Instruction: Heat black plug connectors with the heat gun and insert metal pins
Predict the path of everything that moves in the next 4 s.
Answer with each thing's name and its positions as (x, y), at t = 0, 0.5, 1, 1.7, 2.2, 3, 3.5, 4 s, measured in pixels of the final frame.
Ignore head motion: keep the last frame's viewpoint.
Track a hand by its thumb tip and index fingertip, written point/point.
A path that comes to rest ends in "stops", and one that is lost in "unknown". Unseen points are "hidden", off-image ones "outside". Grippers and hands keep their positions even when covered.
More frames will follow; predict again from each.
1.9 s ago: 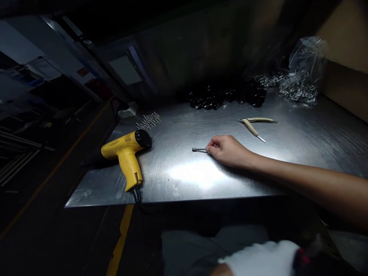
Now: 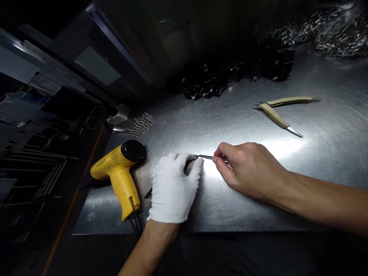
red and black cutting pliers: (187, 166) (169, 175) (169, 175) (169, 175) (169, 175) (180, 177) (183, 186) (193, 184)
metal hex key: (219, 159) (217, 158) (217, 149) (223, 151) stops
small metal sleeve: (196, 156) (195, 158) (187, 164) (197, 170) (200, 169) (206, 161) stops
left hand: (198, 160)/(194, 161) (195, 161)/(192, 163) (186, 168)/(186, 171) (195, 171)/(205, 175) (202, 171)/(210, 177) (190, 183)/(172, 162) (181, 200)/(174, 191) (178, 204)/(176, 194)
right hand: (219, 157)/(219, 160) (218, 156)/(218, 160) (219, 155)/(215, 154) (210, 176)/(201, 164) (209, 176)/(199, 166) (220, 155)/(211, 142) (223, 155)/(214, 146) (222, 159)/(212, 152)

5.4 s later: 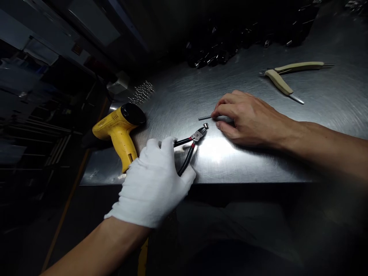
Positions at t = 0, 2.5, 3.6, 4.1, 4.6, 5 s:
red and black cutting pliers: (192, 142) (162, 195) (167, 200) (166, 202) (163, 202) (157, 204)
small metal sleeve: (206, 126) (180, 166) (183, 171) (182, 170) (180, 171) (176, 172)
cream-handled pliers: (284, 76) (190, 174) (186, 176) (187, 178) (183, 179) (184, 180)
left hand: (189, 161)/(174, 150) (171, 195)/(192, 191) (171, 200)/(192, 187) (171, 200)/(192, 188) (171, 199)/(191, 192) (172, 200)/(183, 198)
right hand: (219, 123)/(213, 121) (182, 170)/(198, 176) (174, 174)/(197, 187) (178, 169)/(196, 185) (178, 175)/(194, 198) (179, 179)/(197, 201)

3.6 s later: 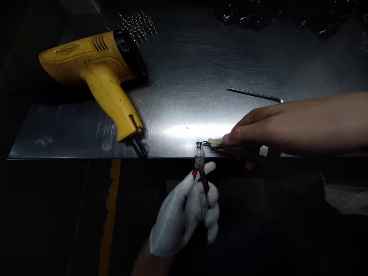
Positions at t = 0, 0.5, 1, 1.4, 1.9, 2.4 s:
left hand: (190, 174)/(208, 162) (191, 174)/(209, 162) (189, 173)/(212, 165) (190, 175)/(212, 170) (187, 175)/(210, 170) (186, 174)/(210, 167)
right hand: (219, 139)/(234, 157) (217, 135)/(235, 154) (220, 142)/(242, 166) (219, 147)/(242, 170) (219, 143)/(228, 163) (222, 140)/(224, 157)

